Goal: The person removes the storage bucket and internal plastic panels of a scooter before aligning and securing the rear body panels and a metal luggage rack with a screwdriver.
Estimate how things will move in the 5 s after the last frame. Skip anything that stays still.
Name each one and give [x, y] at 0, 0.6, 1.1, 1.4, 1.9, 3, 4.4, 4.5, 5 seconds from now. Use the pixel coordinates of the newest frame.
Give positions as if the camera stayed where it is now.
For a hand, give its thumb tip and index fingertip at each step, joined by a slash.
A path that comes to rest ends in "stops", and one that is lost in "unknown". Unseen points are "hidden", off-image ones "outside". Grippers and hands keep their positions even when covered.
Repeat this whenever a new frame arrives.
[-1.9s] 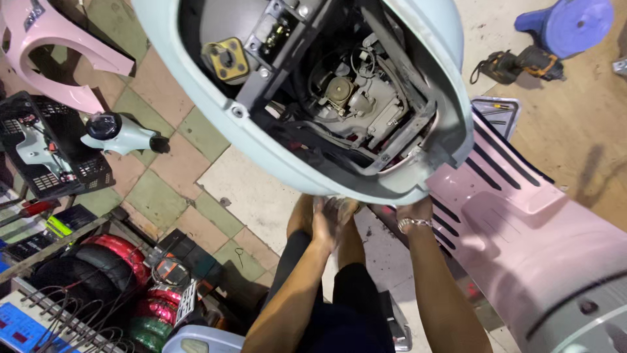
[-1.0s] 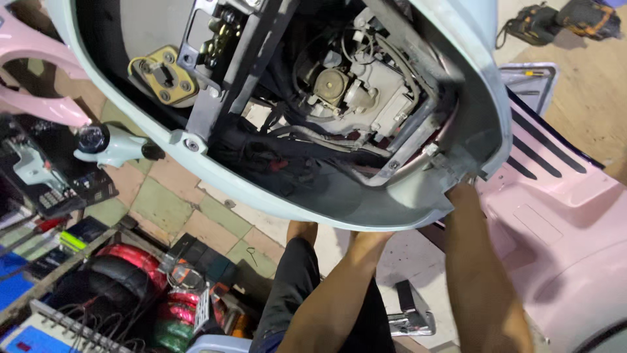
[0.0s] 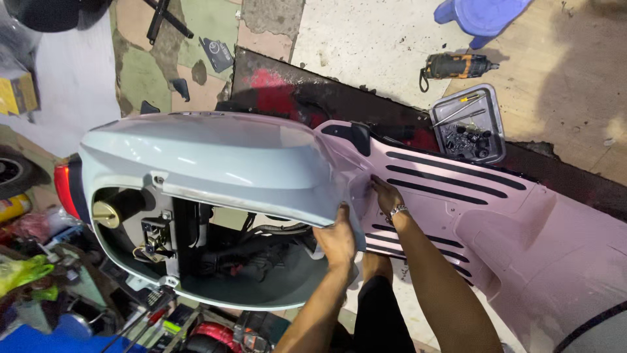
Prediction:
light blue scooter rear body panel: [216, 196] [222, 194] [221, 188] [219, 196] [223, 190] [219, 206] [219, 212] stops
left hand: [344, 204]/[332, 202] [344, 206]/[337, 206] [344, 203]/[336, 198] [341, 205]/[332, 203] [340, 250]/[332, 227] [269, 167]/[252, 142] outside outside outside
right hand: [374, 182]/[370, 173] [377, 159]/[378, 142] [369, 152]/[383, 137] [412, 198]/[427, 181] [368, 218]/[358, 208] [334, 195]/[349, 180] [74, 302]/[64, 289] [57, 294]/[48, 280] outside

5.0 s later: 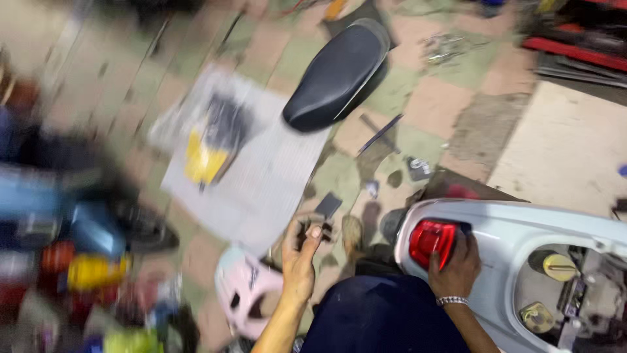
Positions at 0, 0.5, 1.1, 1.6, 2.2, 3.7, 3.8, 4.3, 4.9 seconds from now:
left hand: [320, 235]/[323, 223] [420, 121]/[418, 118] outside outside outside outside outside outside outside
right hand: [436, 251]/[463, 230] [520, 203]/[545, 201] [625, 204]/outside outside outside outside outside outside [601, 245]/[597, 244]

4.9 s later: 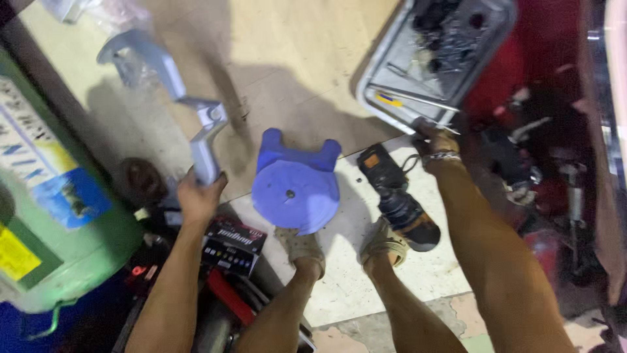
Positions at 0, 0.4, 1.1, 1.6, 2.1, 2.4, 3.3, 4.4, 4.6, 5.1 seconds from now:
metal tray of screws and tools: [436, 59] [415, 58] [566, 190] outside outside stops
silver U-shaped luggage rack: [204, 116] [207, 145] [303, 348] outside outside hidden hidden hidden hidden hidden
left hand: [227, 174]/[214, 168] [227, 230]/[207, 220] outside outside outside unknown
right hand: [426, 123]/[424, 125] [415, 141]/[418, 131] [551, 315]/[550, 297] outside unknown

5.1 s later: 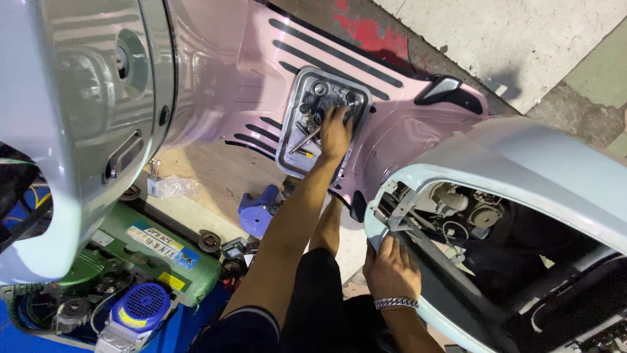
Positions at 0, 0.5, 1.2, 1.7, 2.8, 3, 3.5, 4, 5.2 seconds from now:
small metal bolt: hidden hidden hidden [417, 292] outside outside outside hidden hidden
left hand: [349, 122]/[346, 111] [340, 102]/[336, 99] [322, 101]/[324, 105] [426, 281]/[431, 267] outside outside outside outside outside
right hand: [371, 243]/[389, 239] [371, 242]/[391, 234] [370, 242]/[389, 237] outside/[479, 340] outside outside outside outside outside

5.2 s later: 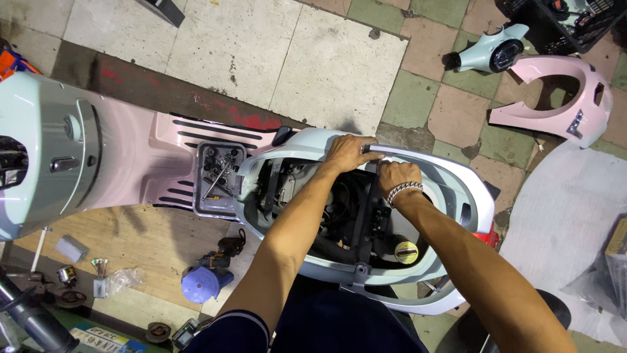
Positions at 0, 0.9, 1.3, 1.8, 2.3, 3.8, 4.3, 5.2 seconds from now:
silver U-shaped luggage rack: [480, 235] [482, 249] [479, 248] [476, 246] [469, 242] [463, 239] stops
small metal bolt: hidden hidden [464, 240] [454, 238] [452, 236] [455, 237] [460, 246] [464, 244]
left hand: [381, 158]/[376, 144] [412, 238]/[392, 240] [456, 316]/[434, 286] [456, 316]/[431, 287] [460, 316]/[433, 287] [379, 172]/[383, 161] [385, 171]/[377, 161] [389, 165]/[370, 168]
right hand: [386, 174]/[388, 164] [414, 273]/[418, 263] [473, 245]/[478, 242] [458, 240]/[463, 237] [454, 238]/[460, 234] [463, 240]/[464, 240] [468, 249]/[469, 249] [472, 248]/[474, 249]

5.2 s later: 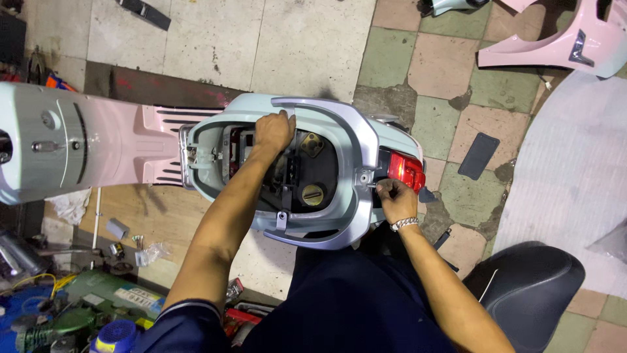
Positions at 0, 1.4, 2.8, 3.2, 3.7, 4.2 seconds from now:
left hand: [293, 116]/[282, 122] [378, 224]/[353, 225] [376, 225]/[354, 222] [343, 214]/[338, 216] [286, 180]/[286, 176] [278, 138]/[276, 133]
right hand: [379, 187]/[384, 189] [369, 182]/[374, 179] [369, 178]/[377, 176] [373, 148]/[385, 136] [306, 108]/[308, 98] [296, 105]/[301, 97]

